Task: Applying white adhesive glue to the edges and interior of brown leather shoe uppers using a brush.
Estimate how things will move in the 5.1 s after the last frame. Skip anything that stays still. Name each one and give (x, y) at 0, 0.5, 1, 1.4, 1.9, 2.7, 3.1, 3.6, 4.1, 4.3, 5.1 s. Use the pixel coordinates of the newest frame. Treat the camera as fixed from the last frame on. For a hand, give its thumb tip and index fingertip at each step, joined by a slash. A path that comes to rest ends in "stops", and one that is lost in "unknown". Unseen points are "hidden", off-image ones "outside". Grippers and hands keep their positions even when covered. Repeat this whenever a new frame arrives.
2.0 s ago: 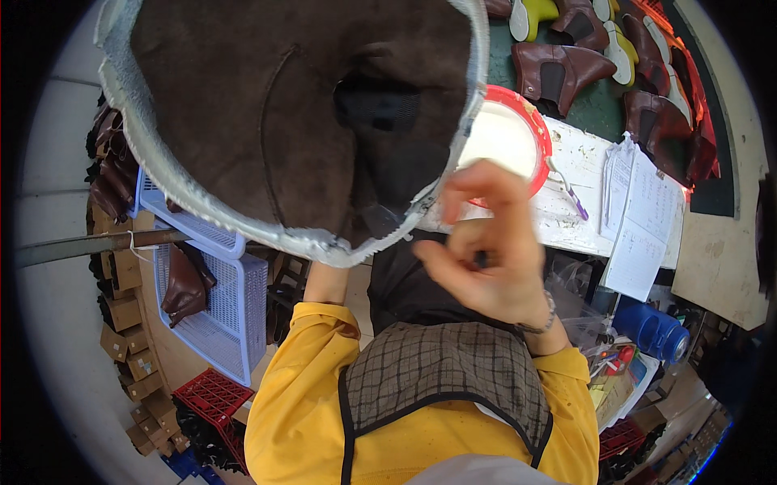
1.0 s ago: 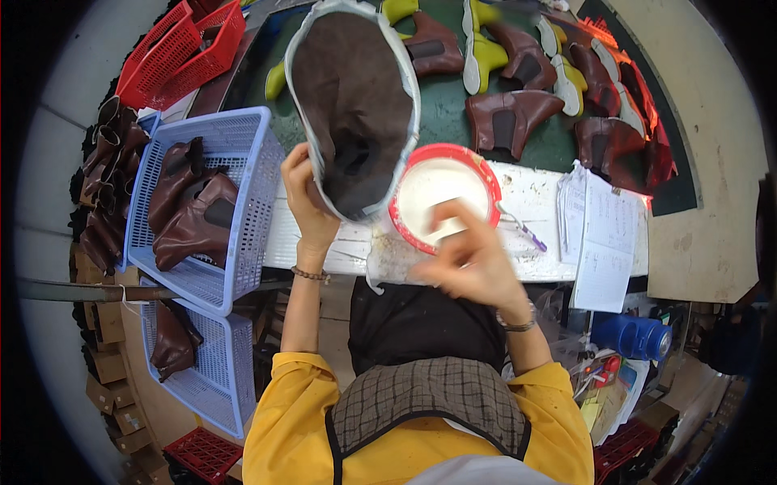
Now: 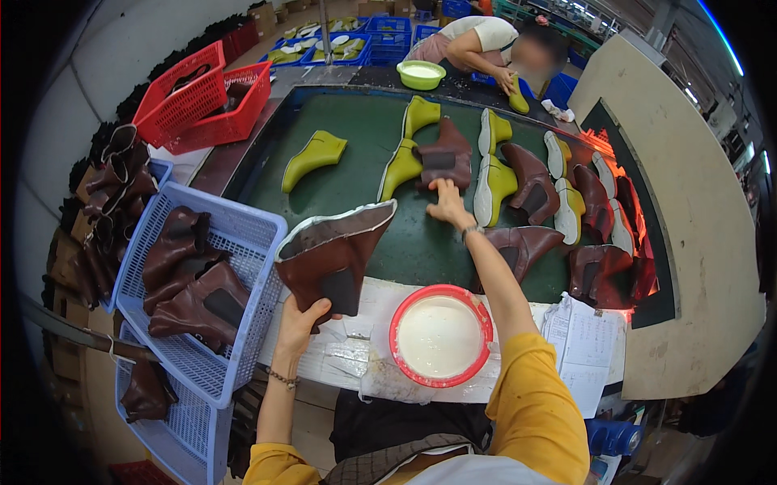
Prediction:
brown leather boot upper: (328, 257) (405, 220) stops
brown leather boot upper: (206, 308) (206, 308) (203, 292) (272, 338) (329, 334) (363, 371) (335, 323) (336, 319) (356, 325) (371, 326) (389, 342)
brown leather boot upper: (446, 158) (461, 162) stops
white and purple toothbrush: (506, 358) (506, 358) (505, 350) (486, 344) (478, 354) (446, 369) (476, 348) (477, 348) (453, 358) (444, 367) (464, 360)
left hand: (332, 297)/(328, 278) (373, 298)/(362, 263) (204, 304)/(183, 287) (233, 361)/(223, 319) (351, 321)/(318, 275) (361, 339)/(359, 320) (344, 307)/(317, 269) (321, 378)/(322, 318) (327, 361)/(318, 344) (343, 374)/(327, 361) (356, 382)/(337, 366)
right hand: (429, 206)/(432, 184) (513, 218)/(509, 214) (507, 351)/(511, 336) (499, 340)/(500, 331) (494, 354)/(496, 344) (452, 360)/(456, 351) (486, 343)/(490, 337) (490, 343)/(498, 337) (466, 354)/(469, 345) (453, 363)/(456, 355) (471, 355)/(473, 350)

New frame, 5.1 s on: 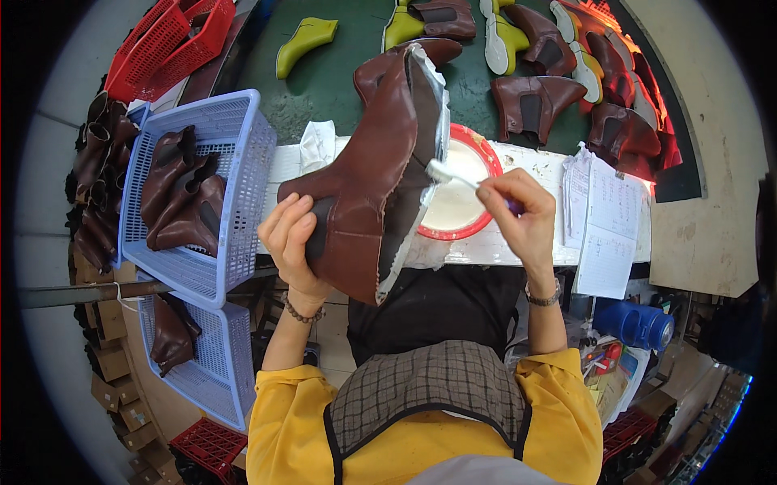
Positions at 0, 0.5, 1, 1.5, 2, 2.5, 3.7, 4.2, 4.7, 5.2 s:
brown leather boot upper: (374, 75) (374, 75) (374, 75) (374, 75) (374, 75) (374, 75) (374, 75) (374, 75) (374, 75) (433, 81)
brown leather boot upper: (376, 179) (370, 146) (339, 192) (350, 232) (370, 248) (401, 253) (388, 179) (333, 86) (353, 17) (375, 31)
white and purple toothbrush: (465, 183) (432, 234) (488, 185) (477, 198) (464, 200) (452, 196) (559, 144) (524, 141) (516, 148) (525, 139)
left hand: (345, 234)/(315, 212) (344, 192)/(308, 167) (273, 224)/(260, 197) (276, 233)/(267, 205) (291, 227)/(288, 193) (334, 248)/(342, 214) (326, 218)/(308, 180) (327, 133)/(324, 117) (350, 44)/(336, 11) (421, 86)/(381, 66)
right hand: (480, 195)/(481, 189) (453, 237)/(457, 221) (507, 187)/(511, 182) (492, 202)/(494, 188) (483, 200)/(485, 186) (475, 196)/(474, 181) (554, 165)/(554, 152) (521, 157)/(515, 156) (512, 166)/(509, 164) (520, 158)/(517, 156)

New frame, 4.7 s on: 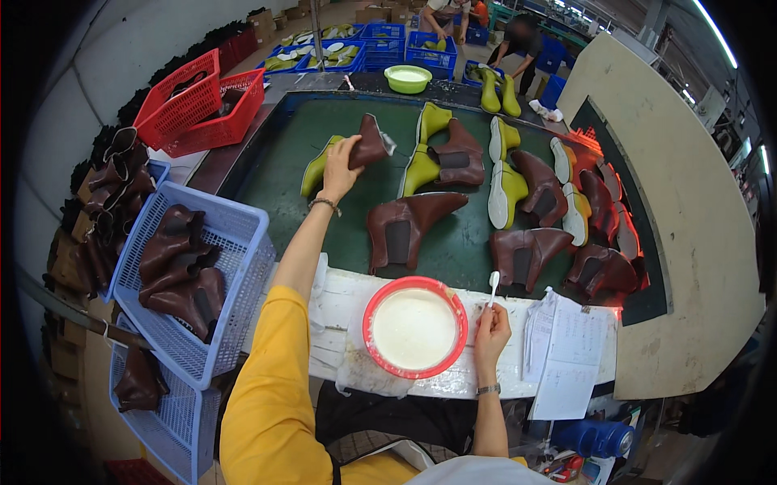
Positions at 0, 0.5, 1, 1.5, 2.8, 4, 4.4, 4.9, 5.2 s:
brown leather boot upper: (406, 227) (431, 229) (457, 231) stops
brown leather boot upper: (369, 142) (389, 164) stops
brown leather boot upper: (140, 381) (140, 381) (140, 381) (146, 370) (338, 327) (326, 342) (313, 310) (305, 300) (349, 335)
white and purple toothbrush: (493, 292) (502, 285) (504, 287) (523, 291) (464, 335) (406, 351) (461, 337) (460, 331) (432, 315)
left hand: (361, 171)/(356, 136) (416, 226)/(385, 200) (144, 339)/(136, 332) (139, 395)/(121, 375) (348, 338)/(300, 280) (311, 332)/(310, 312) (317, 351)/(284, 289) (302, 354)/(285, 316) (323, 396)/(311, 356)
right hand: (486, 309)/(485, 306) (495, 302)/(493, 299) (500, 299)/(499, 293) (515, 309)/(510, 303) (474, 343)/(481, 337) (417, 354)/(419, 343) (474, 340)/(479, 336) (469, 340)/(473, 334) (445, 325)/(446, 315)

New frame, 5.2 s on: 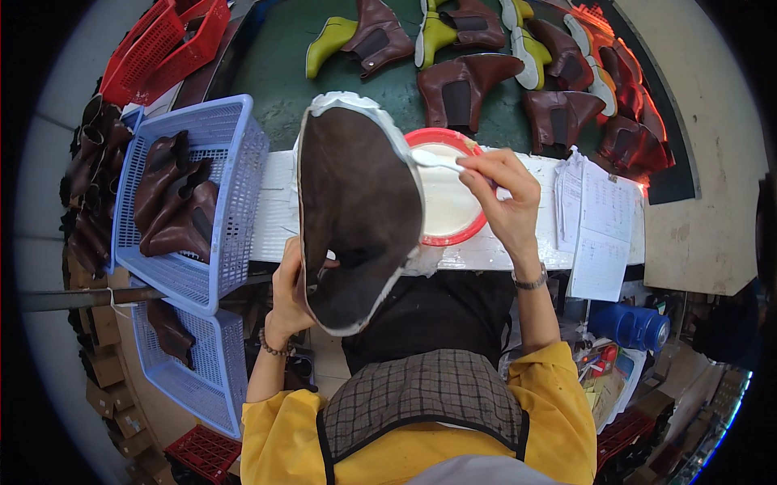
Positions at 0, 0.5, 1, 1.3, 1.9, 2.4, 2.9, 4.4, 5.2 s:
brown leather boot upper: (358, 212) (347, 187) (331, 166) (300, 158) (311, 151) (356, 263) (390, 277) (359, 91) (324, 90)
white and purple toothbrush: (449, 166) (460, 173) (455, 186) (422, 234) (470, 188) (453, 185) (438, 183) (530, 150) (525, 150)
left hand: (341, 290)/(319, 244) (323, 278)/(323, 239) (287, 242)/(306, 202) (305, 225)/(275, 194) (292, 245)/(267, 210) (274, 305)/(283, 232) (302, 305)/(328, 235) (324, 104)/(343, 109) (170, 200)/(170, 184)
right hand: (466, 177)/(466, 164) (478, 182)/(478, 170) (471, 191)/(472, 177) (446, 234)/(446, 219) (491, 194)/(492, 188) (471, 193)/(465, 179) (461, 185)/(459, 174) (527, 165)/(522, 166) (525, 165)/(520, 164)

